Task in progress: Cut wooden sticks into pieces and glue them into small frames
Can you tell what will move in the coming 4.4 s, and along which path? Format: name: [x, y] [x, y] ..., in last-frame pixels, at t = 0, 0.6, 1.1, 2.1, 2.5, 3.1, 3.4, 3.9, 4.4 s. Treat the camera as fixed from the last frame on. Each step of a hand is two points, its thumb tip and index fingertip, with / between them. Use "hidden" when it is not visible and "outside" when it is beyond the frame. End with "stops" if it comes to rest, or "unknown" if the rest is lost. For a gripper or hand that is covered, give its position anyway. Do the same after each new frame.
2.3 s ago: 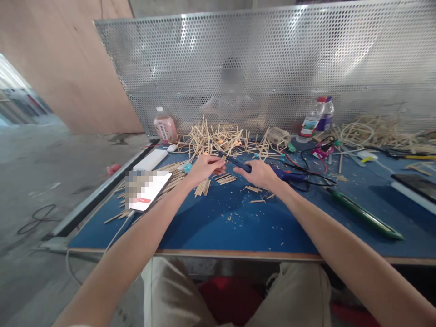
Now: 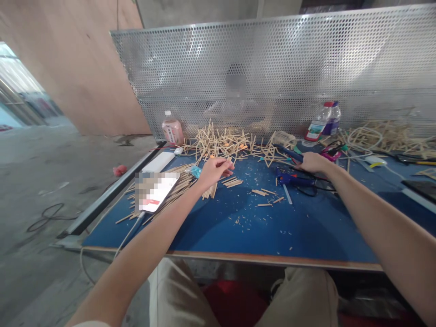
dark blue cutting pliers: [294, 155] [269, 148] [260, 156] [261, 151] [253, 161] [250, 169] stops
left hand: [231, 162]/[233, 166] [231, 159]/[235, 160] [238, 165]/[241, 165] [241, 169]/[242, 170] [227, 159]/[230, 160] [233, 166]/[234, 170] stops
right hand: [297, 167]/[302, 164] [250, 160]/[263, 159] [240, 167]/[253, 168] [248, 162]/[253, 166] [250, 170]/[251, 171] [248, 177]/[254, 181] [248, 177]/[254, 181] [247, 178]/[254, 183] [243, 174]/[253, 180]

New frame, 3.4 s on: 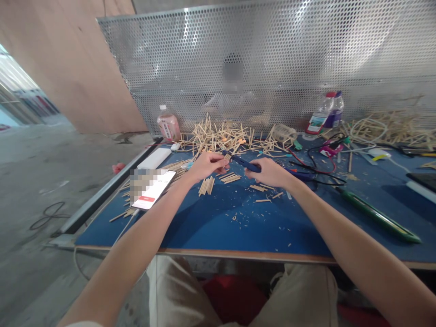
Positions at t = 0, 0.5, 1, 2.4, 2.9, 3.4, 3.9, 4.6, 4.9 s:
dark blue cutting pliers: [248, 164] [248, 165] [249, 167] [245, 160] [285, 156] [304, 173] [270, 138] [264, 149] [267, 146]
small bundle of short wooden sticks: [227, 160] [227, 160] [227, 161] [221, 153] [223, 154] [225, 155] [233, 160] [237, 164] [239, 167]
left hand: [229, 161]/[230, 166] [230, 161]/[231, 168] [230, 162]/[231, 168] [223, 152]/[224, 157] [225, 154]/[228, 158] [228, 154]/[230, 160] [237, 164]/[239, 162] [241, 168]/[243, 166] [243, 174]/[245, 173]
right hand: [245, 173]/[252, 177] [244, 173]/[252, 179] [240, 169]/[251, 175] [239, 166]/[255, 176] [281, 172]/[292, 173] [308, 191]/[312, 190] [247, 155]/[262, 153] [242, 164]/[254, 162] [245, 161]/[256, 160]

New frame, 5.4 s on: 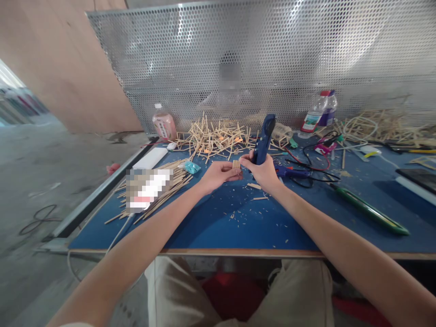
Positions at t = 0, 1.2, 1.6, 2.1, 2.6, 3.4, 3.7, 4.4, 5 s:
dark blue cutting pliers: [263, 145] [250, 164] [251, 164] [251, 164] [254, 149] [272, 142] [271, 142] [281, 140] [282, 142]
small bundle of short wooden sticks: [236, 165] [227, 160] [228, 161] [228, 160] [227, 155] [232, 162] [255, 186] stops
left hand: [242, 172]/[243, 170] [232, 164]/[232, 167] [231, 164]/[231, 167] [232, 163]/[232, 166] [229, 159]/[232, 161] [233, 163]/[234, 166] [253, 187]/[254, 186] [248, 186]/[247, 185] [202, 177]/[197, 174]
right hand: [241, 160]/[251, 160] [246, 171]/[252, 176] [246, 172]/[255, 176] [242, 168]/[258, 174] [246, 156]/[263, 167] [264, 142]/[265, 160] [264, 143]/[265, 161] [273, 137]/[273, 156] [274, 137]/[273, 154]

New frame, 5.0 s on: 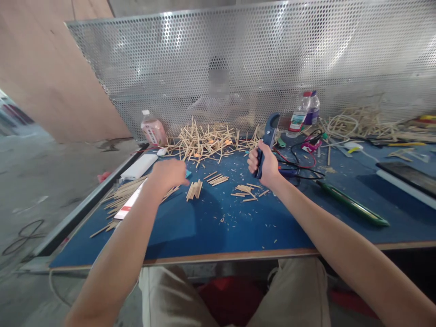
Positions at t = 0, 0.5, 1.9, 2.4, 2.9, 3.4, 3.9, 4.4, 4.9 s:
dark blue cutting pliers: [266, 144] [265, 145] [258, 147] [258, 146] [254, 146] [241, 156] [240, 167] [241, 166] [238, 169]
thin wooden stick: hidden hidden hidden [214, 170] [220, 166] [217, 162] [217, 167] stops
left hand: [191, 182]/[186, 179] [180, 188]/[174, 187] [184, 188]/[180, 189] [215, 153]/[213, 159] [221, 166]/[222, 172] [221, 164]/[224, 158] [222, 168]/[224, 171] [220, 172]/[226, 170] [219, 172]/[225, 172]
right hand: [258, 139]/[258, 155] [255, 141]/[257, 156] [248, 147]/[250, 160] [246, 149]/[249, 159] [242, 154]/[244, 162] [242, 165]/[239, 159] [240, 172]/[239, 172] [240, 171]/[239, 171] [236, 175]/[237, 173]

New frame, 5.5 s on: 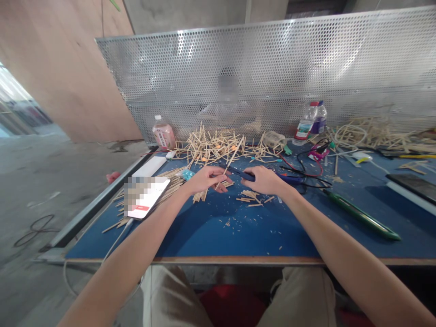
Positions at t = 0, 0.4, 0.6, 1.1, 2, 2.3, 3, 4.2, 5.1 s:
dark blue cutting pliers: [244, 174] [244, 174] [244, 174] [244, 175] [244, 175] [240, 176] [241, 164] [242, 162] [232, 164]
thin wooden stick: [224, 172] [224, 171] [224, 172] [225, 172] [225, 172] [221, 171] [213, 178] [232, 190] [230, 189]
left hand: [227, 178]/[232, 176] [227, 178]/[232, 176] [228, 178]/[232, 176] [227, 178]/[233, 177] [228, 178]/[230, 183] [223, 177]/[224, 183] [221, 170]/[222, 176] [234, 193]/[229, 196] [232, 192]/[228, 194]
right hand: [242, 181]/[243, 179] [241, 181]/[244, 181] [241, 181]/[243, 181] [243, 181]/[242, 179] [241, 180]/[246, 181] [232, 179]/[246, 186] [235, 169]/[249, 182] [235, 167]/[244, 162] [230, 160]/[232, 160]

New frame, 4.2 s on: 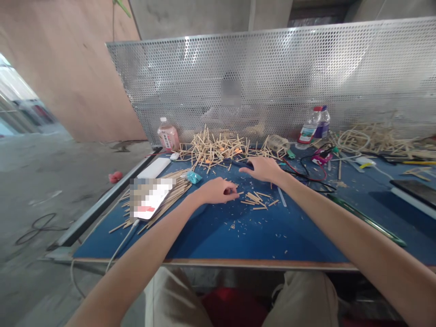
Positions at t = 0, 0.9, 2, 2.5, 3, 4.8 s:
dark blue cutting pliers: [247, 165] [237, 167] [235, 173] stops
thin wooden stick: [238, 193] [236, 192] [241, 201] [230, 206] [229, 208] [231, 210]
green utility knife: [370, 223] [370, 223] [370, 223] [381, 230] [285, 206] hidden
left hand: [240, 196]/[234, 199] [237, 195]/[233, 197] [240, 199]/[240, 200] [231, 204]/[230, 204] [232, 209]/[230, 209] [233, 206]/[232, 209]
right hand: [240, 170]/[248, 166] [235, 163]/[236, 163] [312, 181]/[315, 180] [362, 219]/[368, 220] [277, 213]/[261, 202] unknown

